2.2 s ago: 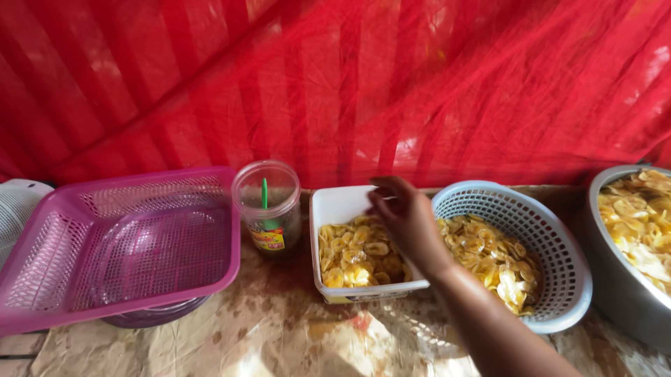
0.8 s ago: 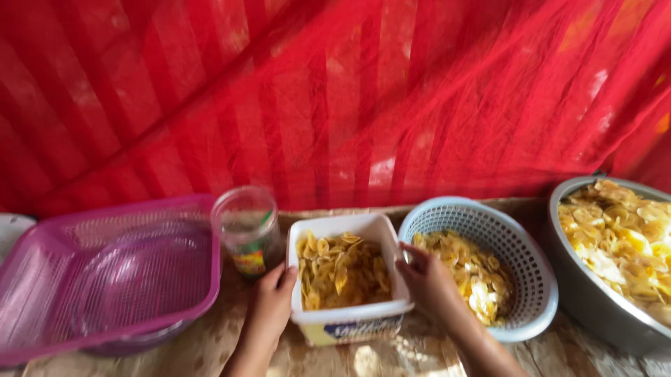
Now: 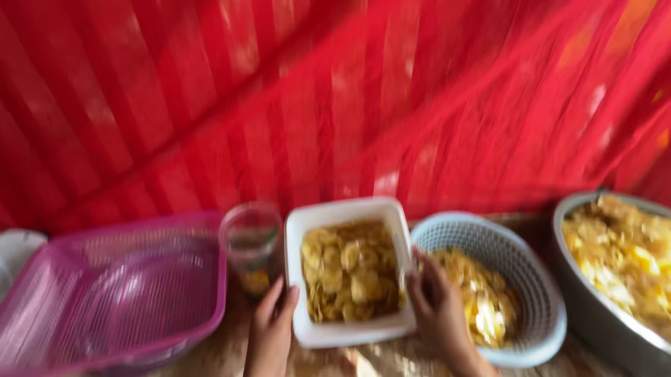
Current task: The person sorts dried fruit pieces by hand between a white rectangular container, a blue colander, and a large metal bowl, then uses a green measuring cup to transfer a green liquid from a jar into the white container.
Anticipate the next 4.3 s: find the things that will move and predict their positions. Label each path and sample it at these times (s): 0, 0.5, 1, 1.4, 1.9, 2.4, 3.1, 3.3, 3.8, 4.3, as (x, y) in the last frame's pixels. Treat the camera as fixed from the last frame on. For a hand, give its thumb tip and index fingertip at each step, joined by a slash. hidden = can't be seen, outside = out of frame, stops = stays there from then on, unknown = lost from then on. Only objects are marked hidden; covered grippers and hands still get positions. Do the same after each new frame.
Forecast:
white rectangular plastic container: (350, 271) (346, 282) (349, 280) (346, 282) (348, 265) (350, 265) (348, 276) (348, 270) (350, 274) (352, 256)
left hand: (296, 291)/(297, 279) (292, 284)/(292, 271) (295, 279)/(297, 268) (293, 282)/(293, 268) (295, 281)/(295, 267) (298, 287)/(297, 273) (298, 275)/(297, 260) stops

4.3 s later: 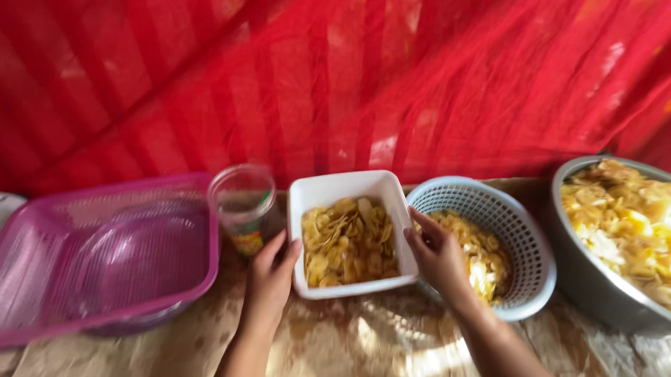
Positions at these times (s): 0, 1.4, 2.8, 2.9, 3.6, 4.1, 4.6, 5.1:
white rectangular plastic container: (351, 235) (349, 244) (354, 247) (351, 237) (347, 252) (350, 249) (350, 238) (350, 237)

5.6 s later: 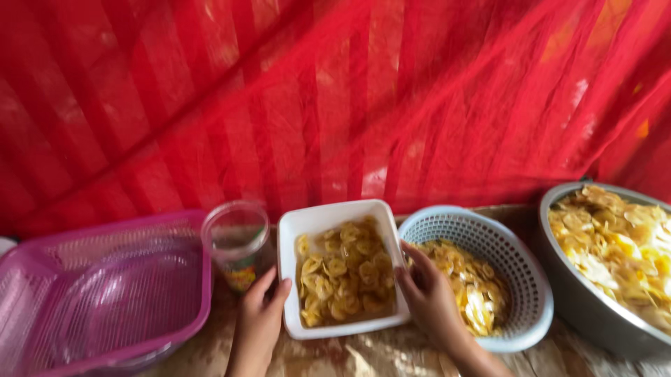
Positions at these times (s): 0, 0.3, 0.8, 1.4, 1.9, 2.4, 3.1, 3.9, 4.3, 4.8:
white rectangular plastic container: (342, 270) (344, 270) (344, 274) (342, 289) (341, 286) (337, 280) (338, 277) (341, 274) (343, 290) (345, 277)
left hand: (290, 276)/(287, 260) (290, 281)/(288, 265) (288, 291)/(286, 275) (288, 296)/(286, 281) (286, 303)/(283, 287) (282, 300)/(279, 287) (284, 294)/(285, 279) (282, 289)/(283, 274) (284, 286)/(282, 272) (286, 289)/(289, 276)
right hand: (400, 261)/(402, 239) (398, 275)/(401, 251) (397, 271)/(400, 251) (397, 283)/(401, 259) (396, 288)/(397, 266) (392, 281)/(394, 262) (396, 276)/(397, 252) stops

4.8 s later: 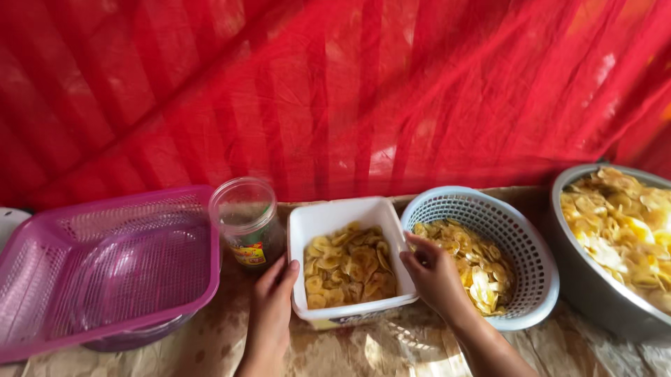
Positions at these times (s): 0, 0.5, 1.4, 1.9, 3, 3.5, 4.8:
left hand: (293, 270)/(295, 258) (293, 268)/(293, 253) (292, 276)/(292, 260) (290, 275)/(290, 260) (283, 286)/(282, 269) (287, 281)/(287, 265) (289, 267)/(289, 253)

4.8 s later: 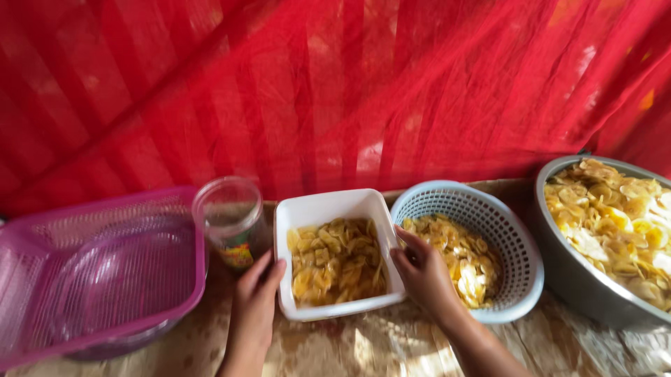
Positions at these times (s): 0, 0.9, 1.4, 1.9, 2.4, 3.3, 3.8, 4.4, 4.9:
white rectangular plastic container: (338, 254) (337, 267) (339, 273) (340, 266) (335, 270) (338, 256) (333, 256) stops
left hand: (280, 273)/(279, 257) (283, 275)/(282, 259) (282, 286)/(282, 270) (282, 288)/(281, 270) (280, 286)/(280, 267) (282, 277)/(280, 258) (280, 272)/(278, 252) (279, 281)/(279, 262) (280, 281)/(278, 261)

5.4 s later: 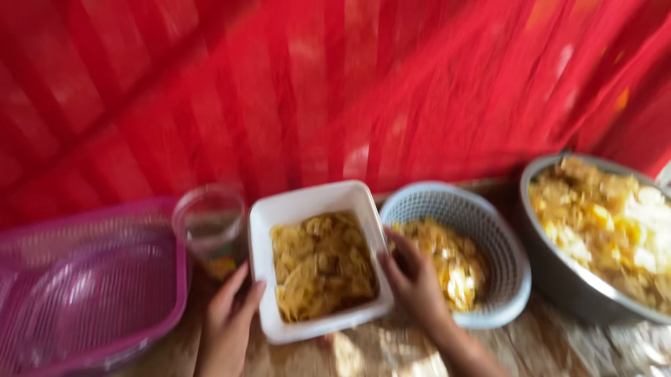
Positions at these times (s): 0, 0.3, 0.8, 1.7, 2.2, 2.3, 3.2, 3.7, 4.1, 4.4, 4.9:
white rectangular plastic container: (319, 261) (315, 261) (320, 257) (319, 260) (321, 265) (327, 254) (321, 261) (320, 249) stops
left hand: (261, 283)/(259, 263) (261, 276)/(259, 253) (263, 270)/(260, 249) (263, 270)/(261, 251) (264, 278)/(262, 256) (265, 288)/(264, 265) (263, 284)/(261, 264) (261, 281)/(258, 259) (266, 274)/(261, 250) (264, 272)/(258, 247) (264, 268)/(260, 245)

